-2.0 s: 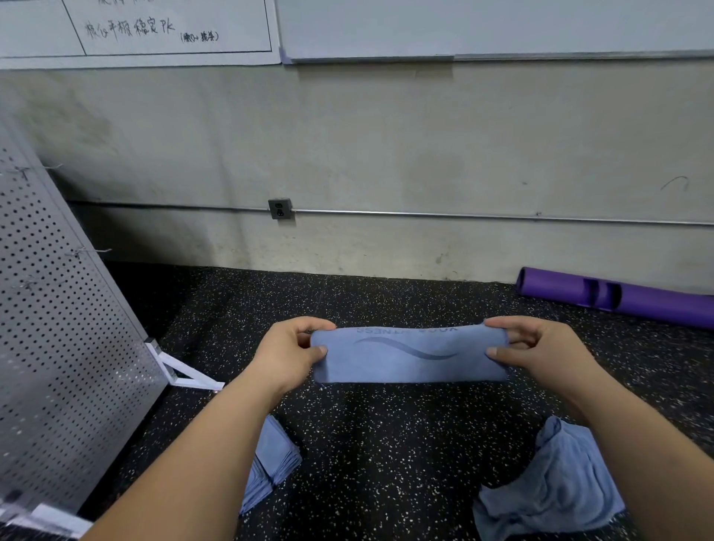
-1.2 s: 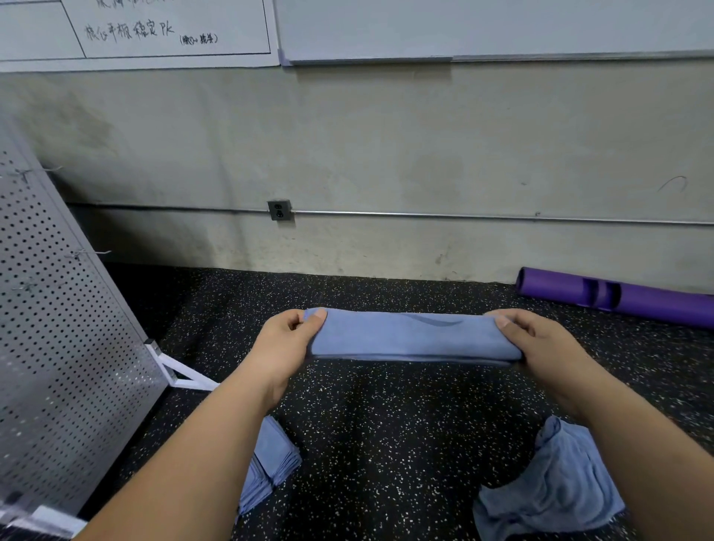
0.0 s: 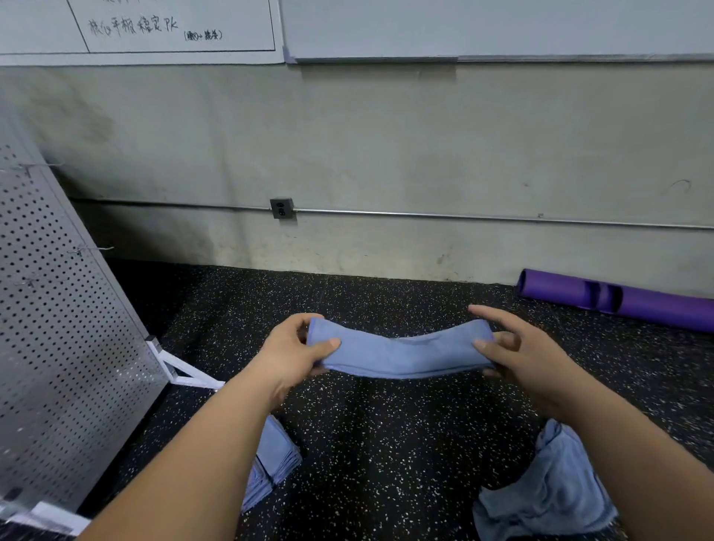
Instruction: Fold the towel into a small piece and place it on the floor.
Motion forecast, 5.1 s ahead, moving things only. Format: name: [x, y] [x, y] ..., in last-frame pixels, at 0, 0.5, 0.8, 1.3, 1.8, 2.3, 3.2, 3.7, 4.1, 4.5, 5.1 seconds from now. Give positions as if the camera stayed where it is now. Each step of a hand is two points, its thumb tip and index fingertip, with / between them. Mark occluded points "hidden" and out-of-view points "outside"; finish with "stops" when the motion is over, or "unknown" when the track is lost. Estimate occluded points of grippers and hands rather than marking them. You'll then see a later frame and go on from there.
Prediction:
blue towel: [402, 356] [403, 352] [401, 354] [403, 325] [417, 332] [387, 381] [239, 479] [213, 480] [201, 483] [200, 483] [195, 491]
left hand: [338, 339]/[327, 323] [331, 335]/[322, 318] [362, 327]/[351, 314] [392, 329]/[383, 322] [386, 333]/[382, 325] [375, 342]/[360, 378] [213, 475]/[200, 437] [202, 484]/[183, 451] [192, 491]/[165, 471] [181, 503]/[155, 488] [185, 513]/[172, 484]
right hand: [475, 341]/[468, 310] [476, 338]/[464, 327] [457, 333]/[446, 312] [415, 349]/[413, 316] [450, 301]/[454, 286] [387, 334]/[387, 320] [222, 432]/[235, 418] [202, 468]/[208, 424] [207, 479]/[197, 456] [212, 476]/[198, 457] [196, 499]/[195, 467]

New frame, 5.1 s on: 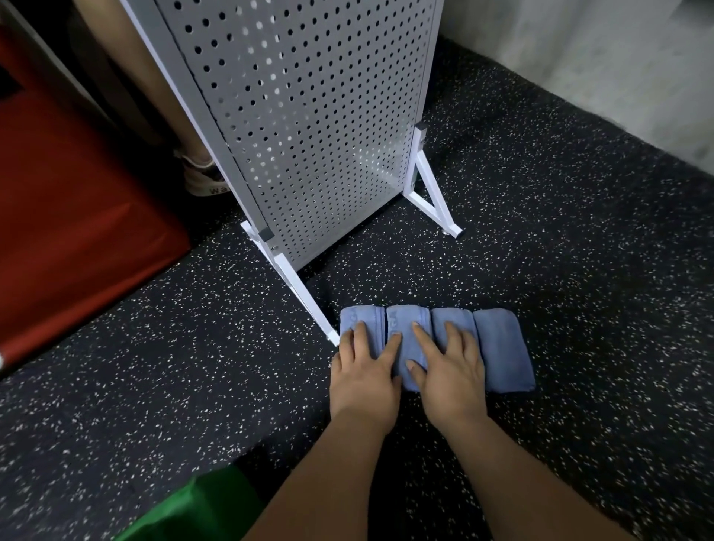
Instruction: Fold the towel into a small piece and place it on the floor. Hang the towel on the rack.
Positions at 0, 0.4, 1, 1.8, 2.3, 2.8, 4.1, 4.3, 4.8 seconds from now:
left hand: [399, 367]/[394, 325] [397, 370]/[394, 326] [434, 402]/[430, 346] outside outside outside unknown
right hand: [411, 358]/[419, 322] [411, 358]/[418, 318] [472, 392]/[482, 346] outside outside outside unknown

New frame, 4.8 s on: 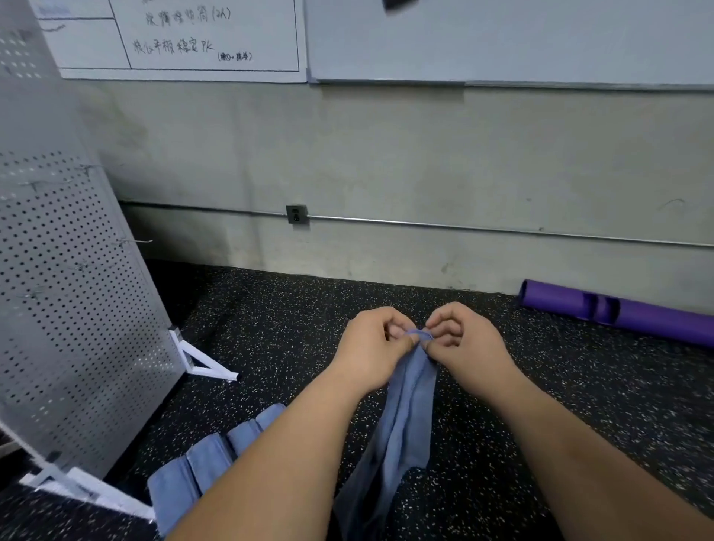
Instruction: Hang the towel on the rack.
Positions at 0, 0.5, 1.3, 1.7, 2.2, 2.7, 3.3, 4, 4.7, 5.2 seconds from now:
blue towel: [399, 429] [419, 370] [418, 377] [410, 390] [410, 384] [407, 387] [413, 354] [416, 377] [416, 348] [406, 382]
left hand: [415, 336]/[414, 333] [400, 289]/[401, 288] [409, 322]/[406, 323] [417, 331]/[417, 328] [421, 315]/[418, 313] [416, 317]/[415, 317] [365, 270]/[367, 273] [416, 323]/[418, 319] [389, 305]/[388, 299] [409, 324]/[406, 327]
right hand: [430, 348]/[429, 331] [466, 350]/[461, 348] [429, 331]/[435, 328] [431, 327]/[431, 319] [426, 324]/[424, 320] [420, 328]/[417, 325] [452, 336]/[447, 342] [423, 317]/[416, 318] [456, 315]/[452, 320] [422, 325]/[420, 328]

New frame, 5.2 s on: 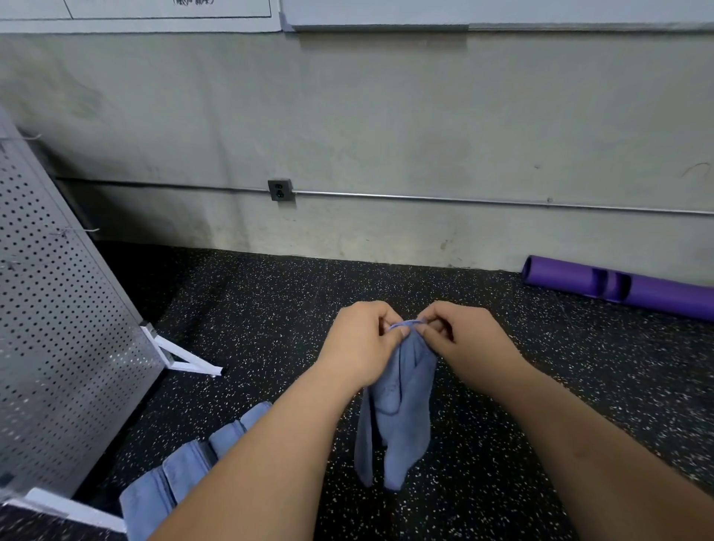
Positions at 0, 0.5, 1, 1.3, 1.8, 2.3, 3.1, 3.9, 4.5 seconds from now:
blue towel: [402, 399] [403, 355] [407, 405] [404, 382] [410, 385] [404, 382] [413, 383] [404, 368] [399, 360]
left hand: [405, 328]/[401, 332] [379, 306]/[381, 307] [413, 330]/[410, 336] [386, 314]/[386, 320] [388, 314]/[391, 302] [398, 315]/[405, 301] [411, 310]/[415, 305] [342, 289]/[346, 290] [321, 288]/[326, 287]
right hand: [420, 329]/[419, 333] [459, 324]/[457, 330] [423, 327]/[420, 330] [443, 324]/[442, 331] [449, 333]/[426, 313] [426, 322]/[426, 325] [423, 321]/[419, 309] [462, 349]/[470, 346] [493, 327]/[496, 333]

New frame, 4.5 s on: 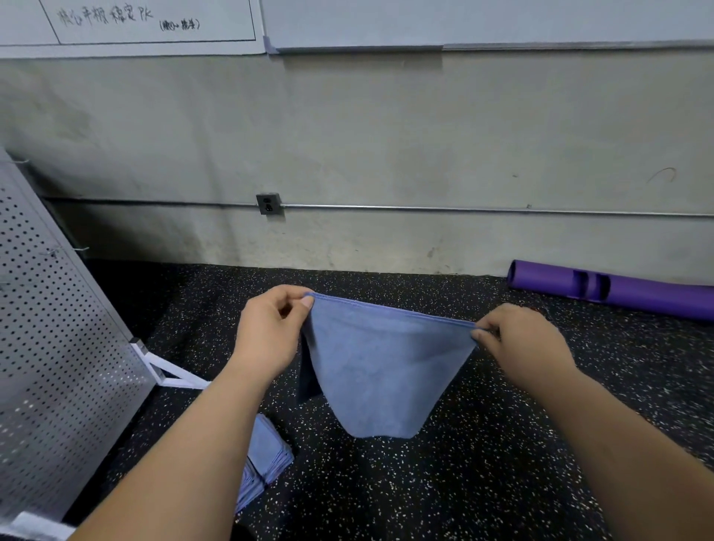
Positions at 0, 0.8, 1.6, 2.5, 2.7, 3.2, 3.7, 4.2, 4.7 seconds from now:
blue towel: [385, 364] [394, 360] [413, 365] [399, 344] [396, 353] [409, 351] [414, 364] [404, 375] [401, 374]
left hand: [308, 298]/[313, 296] [312, 305]/[312, 306] [322, 316]/[320, 319] [310, 302]/[309, 304] [311, 299]/[312, 303] [324, 302]/[321, 313] [382, 307]/[377, 311] [398, 316]/[398, 315] [391, 314]/[399, 312]
right hand: [473, 329]/[476, 334] [476, 320]/[484, 320] [487, 318]/[490, 319] [486, 308]/[482, 299] [488, 310]/[484, 310] [494, 294]/[492, 295] [437, 297]/[441, 298] [411, 315]/[410, 309] [406, 315]/[404, 303]

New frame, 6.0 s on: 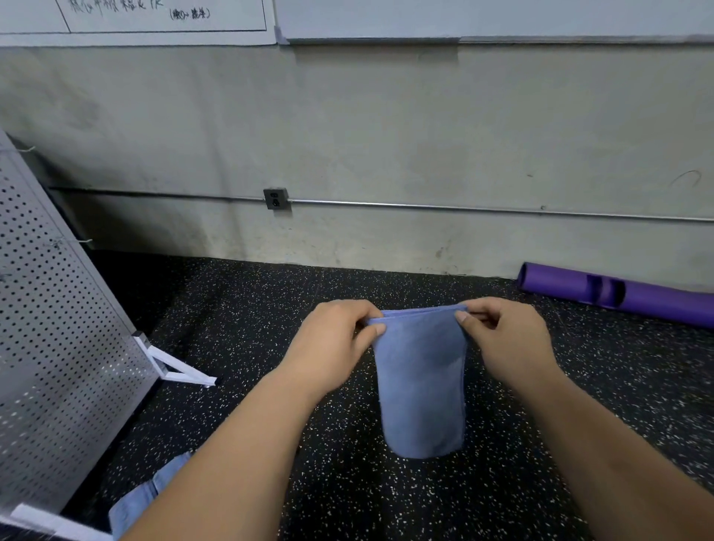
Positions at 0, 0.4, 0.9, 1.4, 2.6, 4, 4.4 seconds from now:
blue towel: [421, 379] [429, 359] [429, 375] [404, 360] [396, 408] [396, 327] [399, 344]
left hand: [381, 325]/[379, 326] [379, 331]/[371, 330] [378, 330]/[373, 333] [371, 326]/[367, 331] [406, 332]/[408, 326] [294, 291]/[301, 284] [324, 284]/[333, 284]
right hand: [461, 312]/[456, 309] [459, 314]/[453, 311] [458, 322]/[451, 321] [455, 317]/[451, 317] [419, 361]/[415, 349] [473, 315]/[479, 307] [460, 317]/[465, 306]

